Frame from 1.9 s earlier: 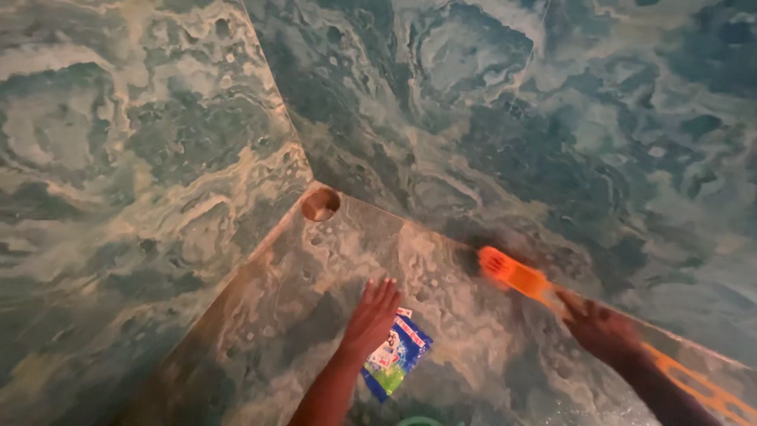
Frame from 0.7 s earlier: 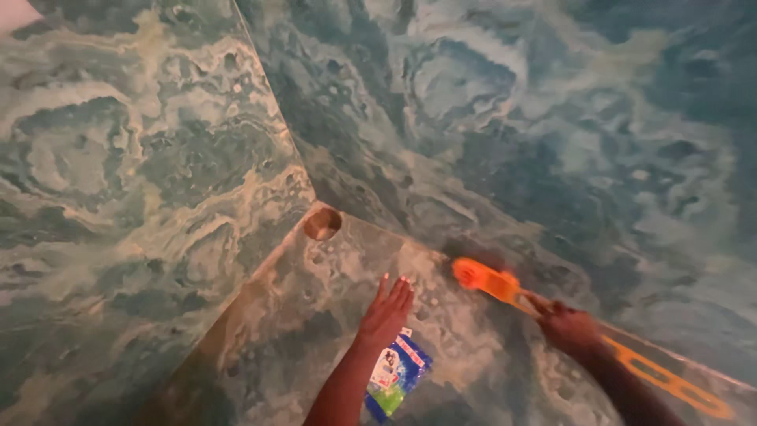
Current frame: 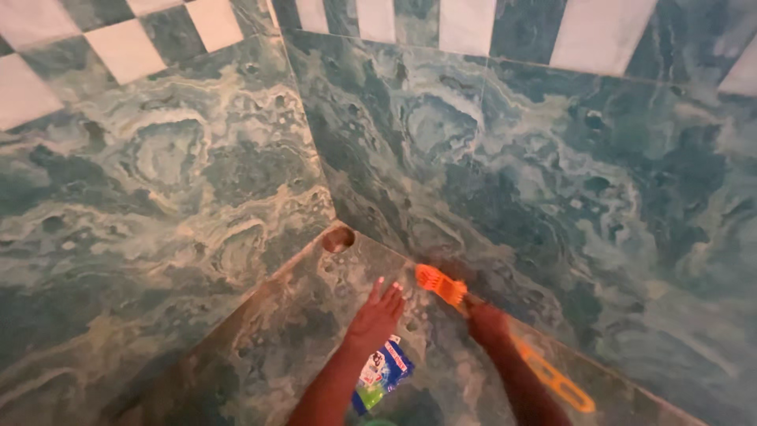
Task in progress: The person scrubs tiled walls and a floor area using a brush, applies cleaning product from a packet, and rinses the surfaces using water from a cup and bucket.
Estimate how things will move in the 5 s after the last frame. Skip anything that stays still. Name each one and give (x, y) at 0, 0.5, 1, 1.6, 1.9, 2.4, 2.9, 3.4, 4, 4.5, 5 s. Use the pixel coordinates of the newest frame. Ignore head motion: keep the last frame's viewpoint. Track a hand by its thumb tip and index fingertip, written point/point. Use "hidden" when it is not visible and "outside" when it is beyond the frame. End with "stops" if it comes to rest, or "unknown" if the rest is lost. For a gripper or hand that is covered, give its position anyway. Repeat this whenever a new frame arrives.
orange long-handled scrub brush: (466, 305) (516, 321) (387, 299) (369, 303) (388, 293) (278, 344) (320, 296) (262, 347) (316, 299) (326, 295) (295, 319)
left hand: (392, 315)/(401, 295) (331, 313)/(339, 295) (266, 303)/(272, 283) (228, 299)/(233, 276) (225, 288)/(230, 265) (235, 280)/(239, 258) (206, 300)/(207, 281) (241, 302)/(240, 274) (262, 285)/(260, 256) (255, 303)/(248, 274) (250, 303)/(246, 274)
right hand: (475, 322)/(468, 299) (514, 339)/(510, 305) (390, 307)/(388, 284) (372, 310)/(374, 285) (390, 301)/(393, 278) (290, 348)/(284, 325) (321, 312)/(315, 286) (273, 357)/(265, 333) (330, 318)/(320, 290) (342, 308)/(331, 283) (290, 333)/(311, 306)

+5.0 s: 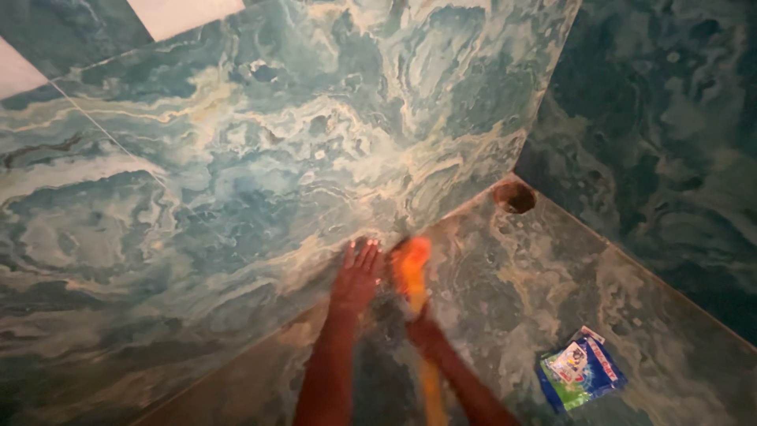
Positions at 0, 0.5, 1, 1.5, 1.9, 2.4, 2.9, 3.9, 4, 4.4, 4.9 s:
orange long-handled scrub brush: (418, 302) (450, 272) (467, 259) (413, 300) (475, 278) (365, 327) (449, 302) (481, 294) (459, 293) (495, 260) (440, 268)
left hand: (380, 281)/(379, 249) (391, 286)/(392, 254) (391, 285)/(394, 255) (368, 282)/(368, 252) (367, 280)/(364, 246) (466, 285)/(468, 247) (489, 285)/(497, 244) (462, 285)/(460, 248) (458, 283)/(457, 247) (455, 281)/(451, 247) (405, 258)/(413, 238)
right hand: (412, 316)/(435, 291) (439, 283)/(461, 269) (455, 266)/(477, 250) (410, 314)/(425, 286) (466, 293)/(478, 267) (388, 337)/(384, 316) (449, 322)/(448, 301) (492, 323)/(492, 286) (476, 321)/(473, 288) (503, 278)/(505, 251) (423, 289)/(429, 289)

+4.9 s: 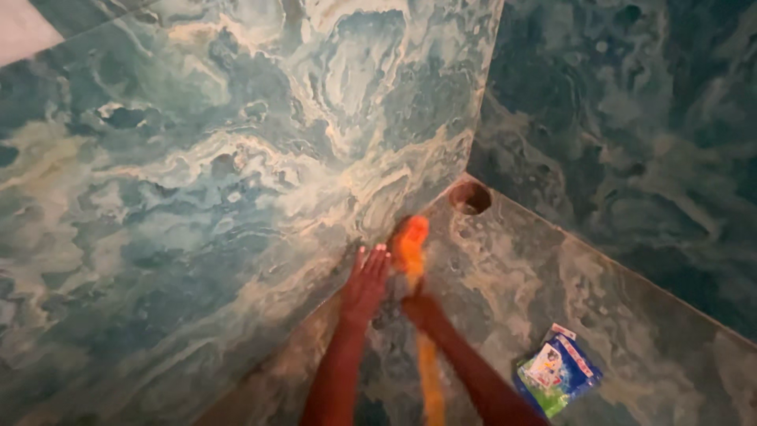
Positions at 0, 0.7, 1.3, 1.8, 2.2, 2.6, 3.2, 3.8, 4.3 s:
orange long-handled scrub brush: (415, 284) (453, 247) (407, 322) (526, 301) (401, 343) (465, 301) (397, 277) (378, 274) (376, 236)
left hand: (377, 279)/(385, 256) (380, 288)/(385, 263) (367, 283)/(373, 256) (370, 290)/(380, 260) (370, 278)/(378, 252) (341, 290)/(344, 260) (318, 275)/(323, 244) (299, 296)/(303, 259) (338, 264)/(333, 218)
right hand: (399, 309)/(406, 307) (445, 262)/(469, 240) (413, 340)/(420, 310) (527, 309)/(540, 288) (414, 365)/(417, 330) (468, 314)/(473, 285) (388, 282)/(387, 286) (365, 283)/(366, 282) (364, 248)/(380, 224)

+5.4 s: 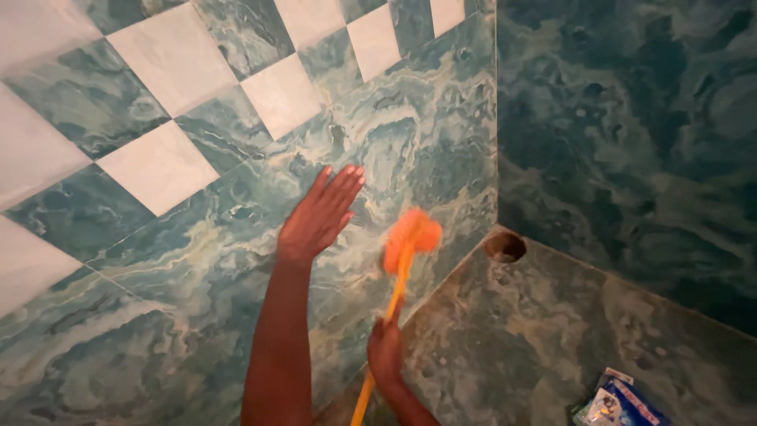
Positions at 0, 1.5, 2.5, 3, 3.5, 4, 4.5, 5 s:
orange long-handled scrub brush: (394, 304) (395, 314) (417, 302) (386, 288) (364, 292) (396, 330) (387, 280) (413, 315)
left hand: (351, 215)/(362, 177) (327, 175)/(342, 134) (337, 224)/(350, 200) (433, 237)/(448, 200) (355, 225)/(379, 202) (334, 249)/(361, 224) (346, 246)/(369, 219) (349, 255)/(377, 229)
right hand: (378, 322)/(406, 301) (381, 335)/(409, 308) (403, 315)/(422, 297) (374, 299)/(394, 272) (350, 311)/(376, 282) (385, 337)/(400, 320) (378, 297)/(393, 269) (401, 320)/(406, 313)

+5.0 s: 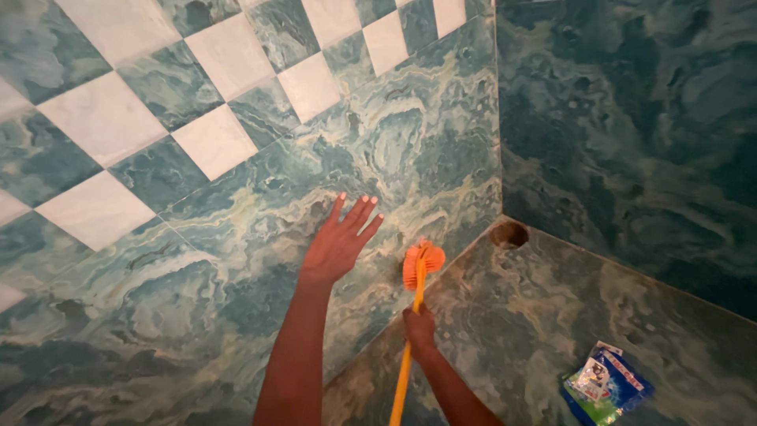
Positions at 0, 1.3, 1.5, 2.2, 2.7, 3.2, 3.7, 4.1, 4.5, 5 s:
orange long-handled scrub brush: (418, 302) (390, 237) (395, 270) (411, 265) (431, 303) (399, 258) (404, 300) (396, 263) (429, 294) (412, 248)
left hand: (354, 238)/(379, 214) (347, 233)/(360, 201) (345, 239)/(357, 207) (341, 250)/(352, 224) (373, 249)/(385, 225) (382, 224)/(396, 202) (340, 234)/(361, 211) (337, 195)/(353, 166) (364, 211)/(379, 187) (385, 194)/(396, 166)
right hand: (405, 307)/(411, 300) (380, 248)/(382, 246) (383, 279)/(385, 280) (399, 276)/(400, 275) (420, 306)/(428, 302) (387, 275)/(402, 252) (391, 313)/(403, 302) (383, 279)/(403, 251) (417, 301)/(427, 289) (402, 261)/(421, 237)

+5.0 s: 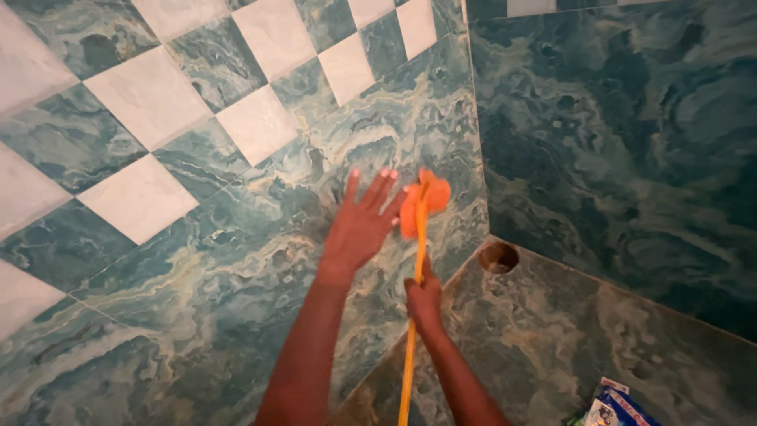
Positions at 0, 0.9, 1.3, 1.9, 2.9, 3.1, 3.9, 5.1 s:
orange long-handled scrub brush: (419, 267) (420, 252) (440, 313) (422, 268) (453, 266) (444, 271) (456, 248) (407, 250)
left hand: (394, 216)/(404, 185) (390, 242)/(397, 211) (392, 258)/(398, 228) (390, 261)/(395, 232) (412, 278)/(417, 249) (416, 279)/(420, 251) (401, 273)/(406, 241) (359, 262)/(352, 221)
right hand: (409, 282)/(426, 254) (407, 262)/(423, 236) (429, 318)/(435, 313) (413, 281)/(429, 254) (442, 276)/(446, 265) (435, 280)/(446, 255) (447, 255)/(462, 237) (396, 261)/(407, 228)

